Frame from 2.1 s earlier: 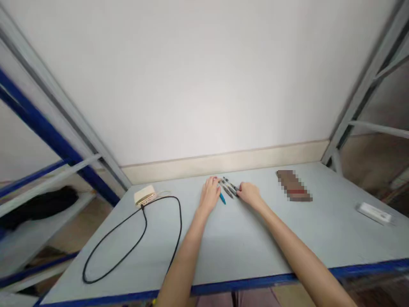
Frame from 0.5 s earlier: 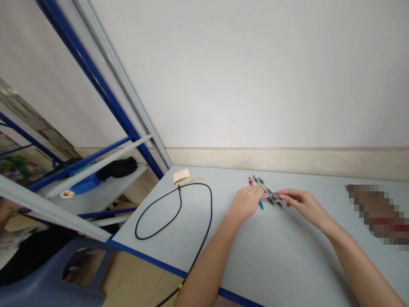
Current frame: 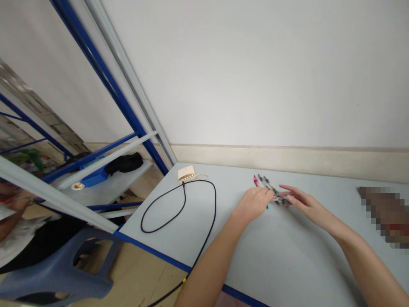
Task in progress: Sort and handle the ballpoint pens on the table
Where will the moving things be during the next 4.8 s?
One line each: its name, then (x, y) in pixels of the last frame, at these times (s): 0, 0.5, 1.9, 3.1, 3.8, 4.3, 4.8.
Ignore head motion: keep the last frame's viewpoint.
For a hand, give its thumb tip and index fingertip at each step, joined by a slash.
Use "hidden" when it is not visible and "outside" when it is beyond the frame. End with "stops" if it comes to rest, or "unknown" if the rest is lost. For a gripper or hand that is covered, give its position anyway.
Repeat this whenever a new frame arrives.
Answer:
left hand: (274, 199)/(269, 200) (274, 200)/(269, 200) (265, 194)/(267, 202) (275, 198)/(274, 200) (271, 193)/(270, 199) (276, 198)/(275, 199) (275, 196)/(273, 192)
right hand: (284, 198)/(278, 190) (281, 203)/(274, 194) (289, 198)/(283, 201) (287, 201)/(283, 194) (283, 198)/(282, 192) (282, 199)/(283, 198) (290, 196)/(285, 199)

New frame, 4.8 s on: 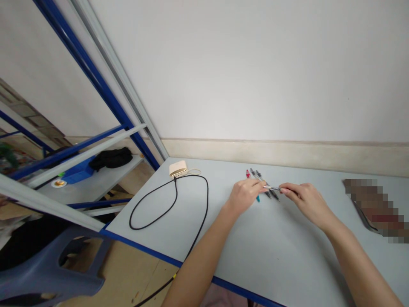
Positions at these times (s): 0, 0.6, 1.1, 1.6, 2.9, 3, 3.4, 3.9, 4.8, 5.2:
black and clear ballpoint pen: (275, 189) (286, 191) (305, 194) (305, 197) (308, 199) (309, 198) (304, 199) (328, 203) (317, 201) (316, 194)
left hand: (266, 189)/(265, 186) (269, 193)/(263, 171) (189, 167)/(178, 162) (172, 158)/(180, 164) (247, 176)/(248, 171) (258, 185)/(260, 178) (260, 191)/(263, 186) (287, 216)/(289, 199) (293, 226)/(291, 221) (277, 202)/(271, 202)
right hand: (280, 189)/(276, 192) (269, 190)/(268, 173) (272, 190)/(280, 196) (267, 194)/(279, 201) (275, 188)/(281, 195) (278, 188)/(283, 195) (274, 190)/(279, 196) (362, 178)/(362, 198) (336, 176)/(335, 197) (340, 173)/(332, 196)

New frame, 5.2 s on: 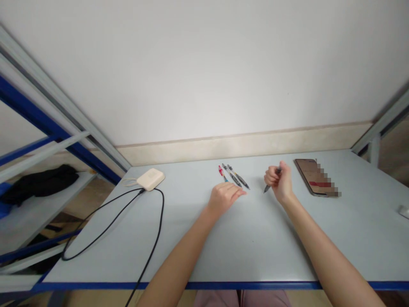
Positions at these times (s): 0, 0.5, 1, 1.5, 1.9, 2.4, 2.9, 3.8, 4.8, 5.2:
black and clear ballpoint pen: (273, 179) (269, 176) (280, 181) (263, 160) (263, 165) stops
black and clear ballpoint pen: (238, 177) (238, 177) (238, 177) (238, 177) (238, 177) (237, 176) (237, 183) (237, 186) (240, 184) (241, 182)
left hand: (246, 194)/(242, 194) (234, 185)/(231, 191) (231, 183)/(230, 192) (228, 180)/(229, 183) (229, 183)/(232, 176) (229, 182)/(235, 171) (230, 183)/(225, 187) (233, 185)/(228, 189) (234, 187)/(229, 189) (231, 184)/(227, 187)
right hand: (288, 157)/(285, 177) (278, 161)/(279, 179) (279, 160)/(278, 178) (254, 150)/(255, 157) (245, 171)/(246, 167) (238, 177)/(234, 177) (236, 186)/(234, 188) (236, 192)/(233, 177) (238, 187)/(233, 184) (242, 184)/(237, 183)

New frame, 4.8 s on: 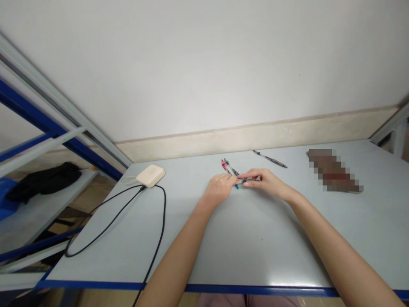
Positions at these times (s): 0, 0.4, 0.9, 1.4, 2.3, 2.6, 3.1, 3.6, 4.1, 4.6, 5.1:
black and clear ballpoint pen: (245, 179) (246, 177) (253, 173) (243, 179) (244, 177) (245, 178) (242, 180) (244, 180) (248, 181) (264, 176) (266, 182)
left hand: (239, 182)/(234, 184) (235, 179)/(231, 183) (232, 176)/(231, 183) (237, 179)/(234, 185) (238, 179)/(236, 184) (239, 180)/(237, 184) (243, 184)/(241, 182) (237, 182)/(236, 180) (237, 183)/(237, 171) (230, 177)/(227, 167) (232, 176)/(230, 173)
right hand: (244, 182)/(238, 179) (247, 179)/(241, 178) (254, 172)/(248, 174) (248, 179)/(241, 168) (251, 176)/(249, 171) (249, 176)/(247, 173) (244, 181)/(244, 181) (247, 178)/(250, 187) (234, 185)/(230, 173) (240, 179)/(250, 185) (240, 181)/(246, 190)

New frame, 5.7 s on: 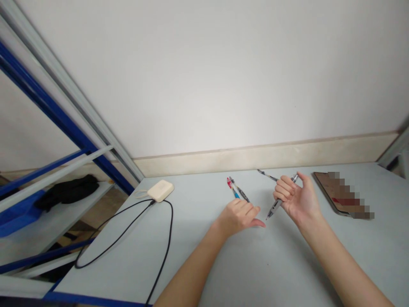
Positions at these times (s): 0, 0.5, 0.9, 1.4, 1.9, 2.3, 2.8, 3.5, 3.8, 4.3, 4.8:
black and clear ballpoint pen: (282, 196) (276, 201) (283, 195) (275, 184) (272, 178) (275, 182) stops
black and clear ballpoint pen: (241, 191) (241, 191) (241, 191) (241, 191) (241, 191) (241, 191) (247, 195) (250, 199) (246, 198) (249, 199) (249, 201)
left hand: (265, 228)/(256, 211) (267, 228)/(260, 219) (263, 227)/(252, 212) (250, 210)/(241, 208) (249, 207)/(239, 208) (243, 200)/(237, 204) (236, 194)/(235, 194) (239, 198)/(236, 202) (240, 200)/(237, 200) (242, 202)/(239, 201) (243, 204)/(240, 202)
right hand: (294, 170)/(297, 190) (286, 174)/(291, 193) (295, 170)/(296, 189) (269, 177)/(271, 188) (280, 183)/(271, 171) (245, 199)/(246, 198) (252, 197)/(251, 199) (256, 204)/(251, 207) (251, 197)/(248, 204) (249, 206)/(245, 190) (251, 199)/(245, 196)

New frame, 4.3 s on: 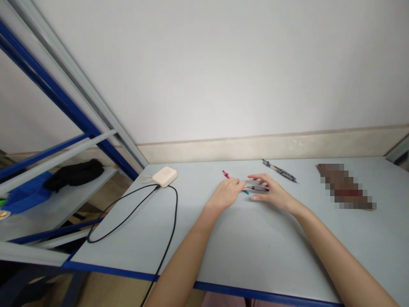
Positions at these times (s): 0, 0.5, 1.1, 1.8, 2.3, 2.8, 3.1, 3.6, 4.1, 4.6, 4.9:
black and clear ballpoint pen: (252, 188) (251, 189) (259, 186) (254, 188) (253, 186) (253, 184) (253, 185) (253, 188) (255, 186) (266, 183) (280, 186)
left hand: (246, 190)/(242, 188) (246, 191)/(243, 190) (238, 183)/(235, 185) (246, 189)/(244, 191) (245, 188)/(243, 188) (244, 187)/(242, 188) (246, 188)/(243, 189) (248, 190)/(245, 190) (247, 188)/(246, 187) (245, 187)/(241, 175) (229, 180)/(228, 178)
right hand: (252, 193)/(249, 178) (254, 186)/(248, 184) (262, 184)/(256, 184) (257, 190)/(248, 179) (257, 189)/(256, 170) (259, 183)/(258, 186) (256, 187)/(258, 186) (254, 187)/(255, 194) (259, 184)/(257, 189) (247, 188)/(250, 185) (254, 185)/(262, 194)

